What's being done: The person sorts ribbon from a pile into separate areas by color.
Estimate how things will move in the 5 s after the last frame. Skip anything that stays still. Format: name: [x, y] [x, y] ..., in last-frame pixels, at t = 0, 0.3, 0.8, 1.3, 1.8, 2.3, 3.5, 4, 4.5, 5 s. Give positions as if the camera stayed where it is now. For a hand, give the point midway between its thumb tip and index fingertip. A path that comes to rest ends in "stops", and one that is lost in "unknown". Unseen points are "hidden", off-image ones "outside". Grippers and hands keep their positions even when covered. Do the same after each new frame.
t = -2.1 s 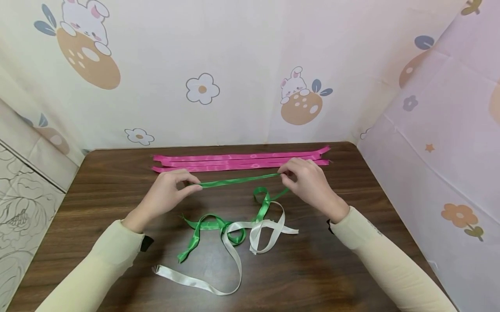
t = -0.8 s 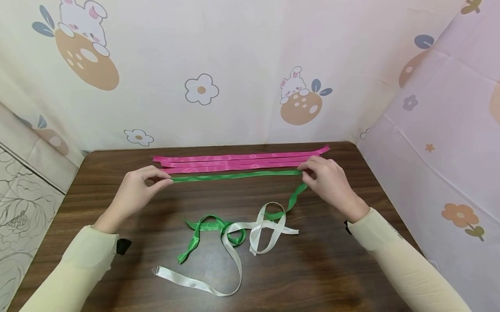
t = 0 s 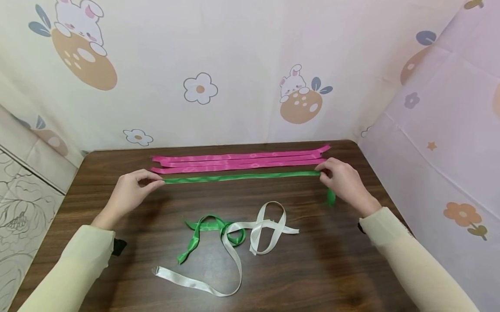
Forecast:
left hand: [169, 183] [168, 184] [172, 182] [174, 183] [172, 182] [171, 182] [164, 180] [174, 187] [184, 198] [195, 205]
right hand: [328, 174] [331, 173] [330, 172] [330, 174] [331, 171] [336, 171] [346, 165] [328, 167] [308, 177] [283, 185]

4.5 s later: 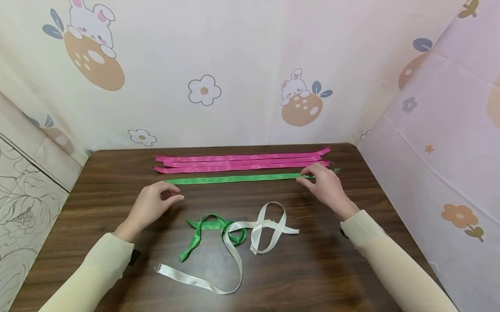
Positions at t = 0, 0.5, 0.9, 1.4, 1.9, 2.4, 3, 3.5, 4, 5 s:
green satin ribbon: [224, 227] [224, 227] [224, 227] [224, 227] [224, 227] [223, 226] [223, 224] [226, 217] [235, 202] [252, 187]
left hand: [187, 197] [197, 203] [205, 211] [210, 220] [210, 223] [208, 217] [211, 216] [206, 214] [199, 207] [177, 197]
right hand: [308, 178] [284, 186] [270, 190] [255, 198] [241, 208] [229, 217] [225, 217] [233, 209] [244, 196] [270, 185]

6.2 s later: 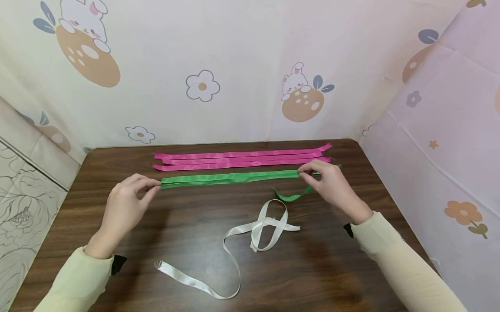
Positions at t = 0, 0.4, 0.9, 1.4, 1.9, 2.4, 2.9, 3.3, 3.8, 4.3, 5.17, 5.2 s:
right hand: [308, 175] [323, 174] [337, 173] [343, 173] [348, 176] [347, 178] [344, 175] [342, 174] [344, 173] [348, 172] [345, 168] [343, 168]

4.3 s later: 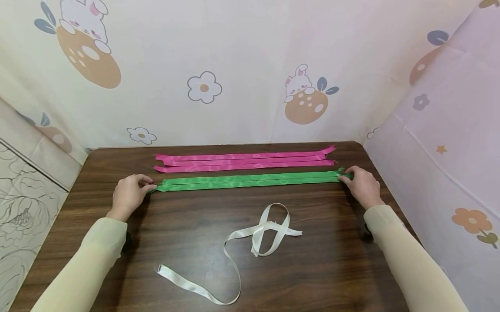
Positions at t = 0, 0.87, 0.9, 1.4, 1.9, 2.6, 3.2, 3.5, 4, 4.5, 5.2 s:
white satin ribbon: [234, 264] [234, 264] [234, 264] [234, 264] [234, 264] [234, 264] [234, 264] [234, 264] [233, 264] [221, 258] [223, 222]
left hand: [158, 185] [167, 184] [168, 184] [191, 199] [207, 213] [225, 230] [236, 241] [238, 244] [236, 246] [230, 241] [221, 228]
right hand: [352, 176] [349, 172] [347, 172] [316, 184] [286, 195] [264, 210] [254, 225] [252, 233] [252, 238] [253, 232] [264, 212]

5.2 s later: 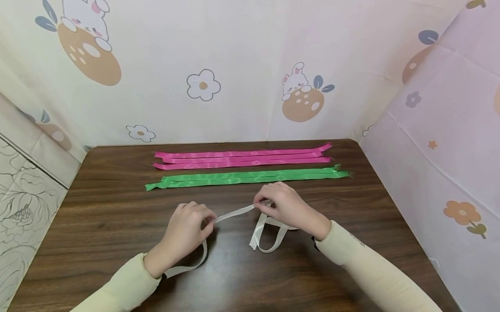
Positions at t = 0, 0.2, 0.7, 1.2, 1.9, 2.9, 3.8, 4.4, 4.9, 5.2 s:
white satin ribbon: [223, 218] [228, 211] [238, 202] [245, 195] stops
left hand: [220, 223] [218, 221] [210, 217] [199, 212] [192, 199] [189, 196] [183, 197] [178, 195] [186, 190] [202, 192]
right hand: [263, 207] [270, 201] [290, 188] [310, 182] [319, 182] [323, 188] [329, 188] [337, 184] [337, 183] [330, 186]

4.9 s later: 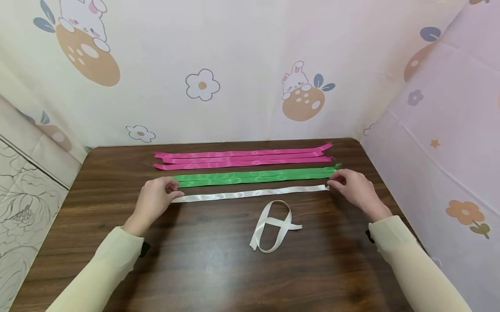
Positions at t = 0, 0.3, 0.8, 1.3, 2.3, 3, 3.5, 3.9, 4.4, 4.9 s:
white satin ribbon: [283, 227] [283, 227] [283, 227] [283, 227] [283, 227] [283, 227] [285, 228] [291, 229] [300, 222] [286, 202]
left hand: [186, 190] [201, 192] [224, 195] [245, 201] [262, 206] [271, 212] [272, 217] [265, 216] [254, 214] [235, 209]
right hand: [338, 182] [331, 186] [322, 191] [316, 193] [306, 199] [297, 207] [296, 211] [297, 209] [298, 206] [307, 204]

